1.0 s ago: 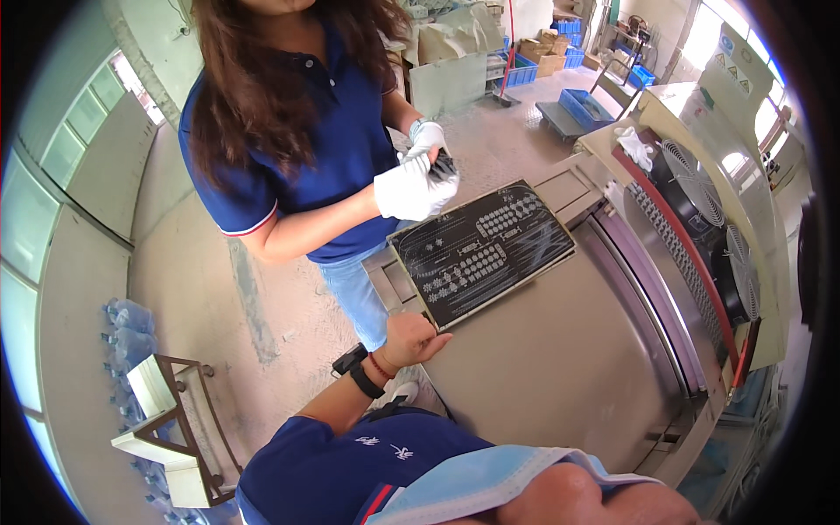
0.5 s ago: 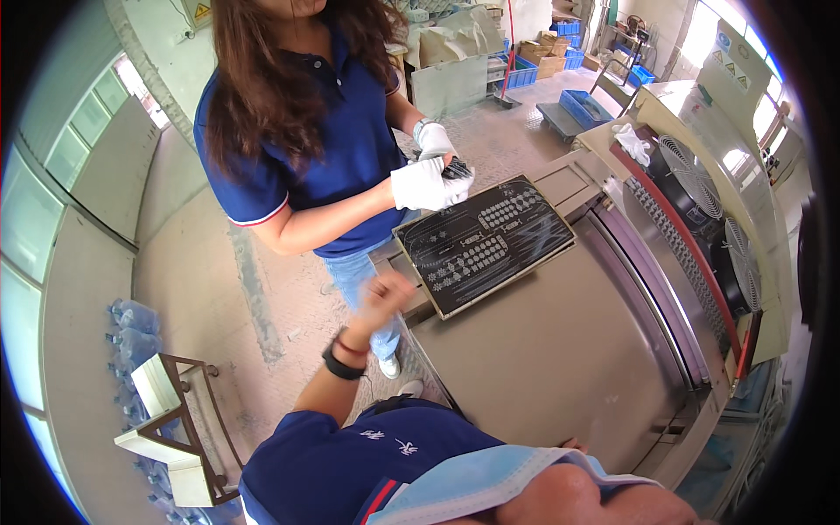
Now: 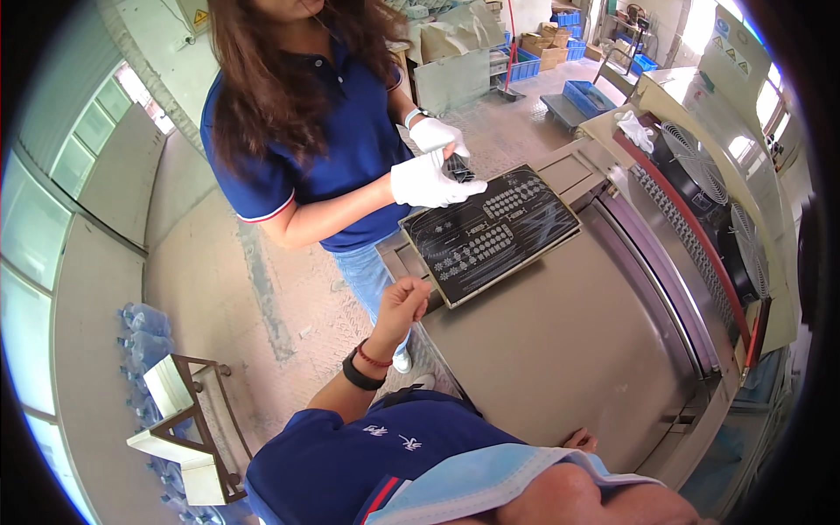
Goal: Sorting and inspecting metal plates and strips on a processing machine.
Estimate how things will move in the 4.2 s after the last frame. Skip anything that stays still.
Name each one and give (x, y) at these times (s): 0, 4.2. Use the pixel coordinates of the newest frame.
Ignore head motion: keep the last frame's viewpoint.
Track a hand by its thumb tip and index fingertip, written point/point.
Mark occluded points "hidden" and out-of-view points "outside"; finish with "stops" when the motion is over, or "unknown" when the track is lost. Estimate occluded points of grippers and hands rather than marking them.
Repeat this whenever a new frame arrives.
left hand: (422, 283)/(424, 289) (449, 293)/(435, 303)

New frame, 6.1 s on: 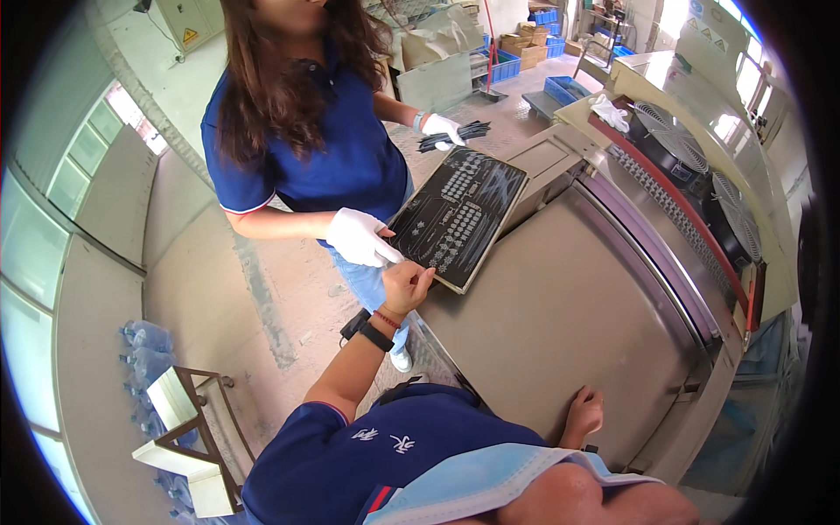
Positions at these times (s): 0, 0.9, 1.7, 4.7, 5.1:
red-handled screwdriver: (751, 311) (751, 311) (751, 311) (674, 350) (598, 370)
left hand: (429, 267)/(422, 277) (429, 279)/(419, 289) (432, 294)/(422, 304) (474, 333)/(456, 335) (452, 323)/(443, 320)
right hand: (588, 387)/(587, 398) (580, 398)/(581, 406) (578, 408)/(580, 415) (677, 358)/(681, 349) (602, 383)/(623, 383)

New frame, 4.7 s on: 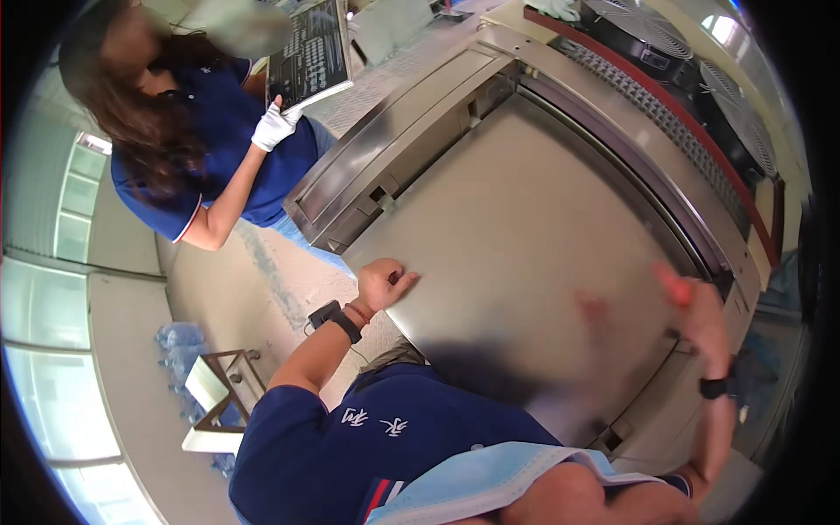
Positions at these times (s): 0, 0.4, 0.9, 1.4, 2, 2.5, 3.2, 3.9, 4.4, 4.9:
red-handled screwdriver: (673, 283) (542, 311) (361, 243) (350, 207) (422, 147) (490, 97) hidden hidden hidden (473, 240)
left hand: (416, 276)/(397, 281) (384, 270)/(375, 268) (341, 223)/(324, 187) (383, 194)/(381, 149) (426, 160)/(410, 113) (434, 147)/(416, 106) stops
right hand: (669, 300)/(677, 286) (543, 337)/(575, 337) (369, 261)/(405, 259) (366, 222)/(401, 223) (430, 164)/(455, 163) (501, 108)/(511, 114) (718, 288)/(717, 298) (531, 308)/(549, 321) (491, 279)/(512, 285) (470, 255)/(493, 257)

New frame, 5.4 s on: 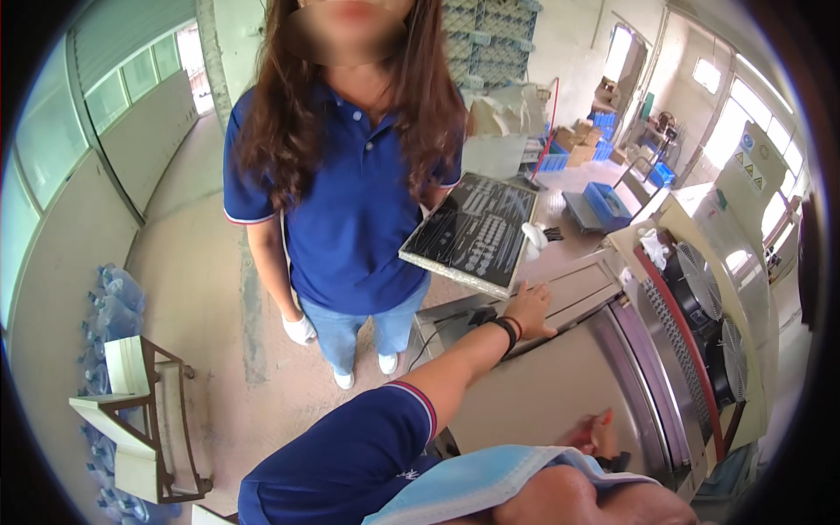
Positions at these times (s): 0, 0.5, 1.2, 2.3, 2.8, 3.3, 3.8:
red-handled screwdriver: (605, 419) hidden hidden (560, 471) (536, 409) outside outside
left hand: (553, 330)/(548, 291) (553, 328)/(547, 289) (554, 327)/(548, 289) (503, 377)/(520, 335) (497, 369)/(514, 337) (483, 369)/(497, 342) (485, 382)/(503, 360)
right hand: (598, 416)/(596, 429) (597, 518)/outside outside (539, 465)/(536, 471) (527, 420)/(529, 434) outside outside

